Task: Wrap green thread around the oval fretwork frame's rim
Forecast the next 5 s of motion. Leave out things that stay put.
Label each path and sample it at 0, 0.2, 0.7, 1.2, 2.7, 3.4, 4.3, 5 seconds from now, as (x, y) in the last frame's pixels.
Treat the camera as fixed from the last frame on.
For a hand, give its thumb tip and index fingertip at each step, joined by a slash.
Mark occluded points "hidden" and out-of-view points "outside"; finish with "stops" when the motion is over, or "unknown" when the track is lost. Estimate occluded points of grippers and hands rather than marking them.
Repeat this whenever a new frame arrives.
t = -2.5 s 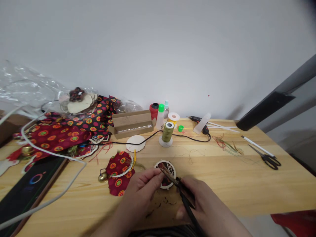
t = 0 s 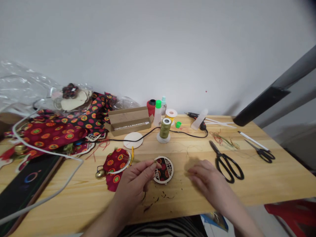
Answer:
length of green thread: (157, 162) (156, 162) (166, 166) (161, 160) (156, 156) (159, 159) (159, 162) (162, 161)
left hand: (156, 165)/(160, 167) (156, 165)/(159, 167) (166, 168)/(172, 174) (162, 162)/(167, 165) (158, 156)/(162, 160) (161, 161)/(162, 173) (164, 166)/(165, 179) (163, 162)/(163, 180)
right hand: (193, 174)/(188, 176) (183, 181)/(177, 182) (177, 168)/(174, 175) (177, 151)/(172, 152) (160, 168)/(158, 172) (162, 160)/(163, 163) (162, 164)/(158, 164) (166, 158)/(167, 165)

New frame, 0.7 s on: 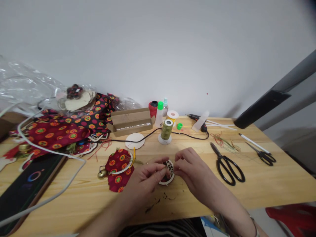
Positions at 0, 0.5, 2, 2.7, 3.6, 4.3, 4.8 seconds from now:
length of green thread: (168, 167) (163, 161) (159, 157) (162, 160) (162, 162) (164, 161) (168, 162)
left hand: (168, 169)/(174, 175) (165, 163)/(169, 166) (161, 157)/(165, 161) (163, 162)/(164, 174) (166, 166)/(168, 180) (165, 163)/(165, 181) (170, 167)/(172, 171)
right hand: (179, 169)/(176, 176) (179, 152)/(174, 153) (163, 169)/(161, 173) (165, 161)/(166, 164) (165, 165)/(160, 165) (168, 159)/(170, 166) (173, 154)/(174, 159)

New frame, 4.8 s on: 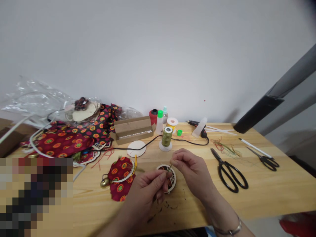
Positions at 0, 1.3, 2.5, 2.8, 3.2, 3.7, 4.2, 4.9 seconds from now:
length of green thread: (168, 169) (152, 159) (155, 163) (154, 159) (151, 154) (157, 154) (162, 160) (168, 168)
left hand: (170, 174)/(173, 178) (155, 164)/(157, 162) (143, 155)/(145, 151) (133, 151)/(132, 151) (119, 146)/(117, 145) (129, 155)/(131, 153) (137, 166)/(140, 170) (166, 169)/(175, 160)
right hand: (173, 160)/(174, 166) (157, 169)/(147, 160) (165, 167)/(163, 176) (171, 162)/(168, 169) (177, 157)/(175, 163) (187, 149)/(186, 157) (190, 147)/(188, 154) (170, 171)/(172, 183)

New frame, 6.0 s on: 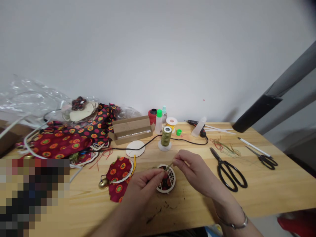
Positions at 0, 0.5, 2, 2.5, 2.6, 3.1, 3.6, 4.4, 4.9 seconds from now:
length of green thread: (169, 166) (162, 167) (155, 171) (159, 170) (158, 169) (161, 163) (167, 165) (164, 167) (158, 162)
left hand: (167, 173)/(173, 175) (162, 169)/(167, 168) (167, 179)/(173, 180) (162, 173)/(170, 173) (160, 171)/(170, 172) (149, 164)/(155, 162) (166, 169)/(171, 159) (167, 172)/(169, 182) (160, 164)/(161, 168)
right hand: (176, 159)/(178, 169) (179, 164)/(178, 174) (165, 170)/(166, 175) (168, 166)/(172, 175) (169, 165)/(173, 174) (171, 164)/(176, 172) (168, 163)/(169, 170) (166, 169)/(164, 171) (189, 228)/(179, 224)

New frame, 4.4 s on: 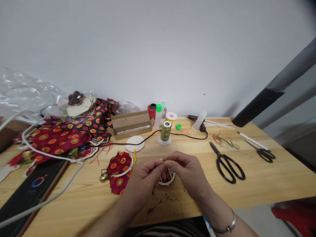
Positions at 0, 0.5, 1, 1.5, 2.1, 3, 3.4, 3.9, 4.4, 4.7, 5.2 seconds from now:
length of green thread: (163, 161) (157, 156) (157, 156) (160, 146) (162, 150) (162, 157) (165, 160) stops
left hand: (167, 165)/(169, 175) (160, 158)/(161, 162) (160, 159)/(161, 162) (161, 148)/(163, 153) (162, 154)/(164, 164) (162, 159)/(164, 167) (165, 163)/(166, 173) (167, 164)/(170, 171) (166, 164)/(168, 172) (168, 165)/(172, 165) (163, 167)/(170, 161)
right hand: (166, 163)/(163, 165) (188, 218)/(178, 215) (179, 211)/(178, 219) (162, 151)/(164, 153) (162, 152)/(166, 155) (178, 143)/(171, 132) (162, 172)/(157, 155) (163, 162)/(164, 161) (165, 157)/(166, 164) (165, 157)/(167, 165) (165, 158)/(167, 166)

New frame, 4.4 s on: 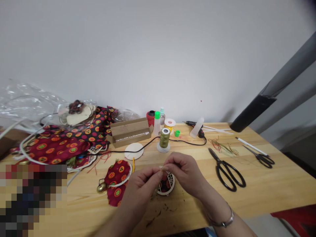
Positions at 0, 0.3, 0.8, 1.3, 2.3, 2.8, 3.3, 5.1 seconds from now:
large black scissors: (225, 169) (225, 169) (225, 169) (225, 169) (229, 171) (188, 200) (178, 189) (210, 168)
left hand: (165, 172)/(167, 181) (167, 173)/(171, 174) (162, 175)/(169, 170) (163, 170)/(167, 170) (161, 168)/(163, 169) (159, 169)/(164, 172) (162, 176)/(171, 174) unknown
right hand: (164, 165)/(165, 173) (164, 165)/(166, 174) (164, 166)/(166, 175) (190, 155)/(187, 154) (227, 176)/(227, 169) (190, 219)/(188, 209) (174, 202)/(175, 192) (211, 171)/(208, 169)

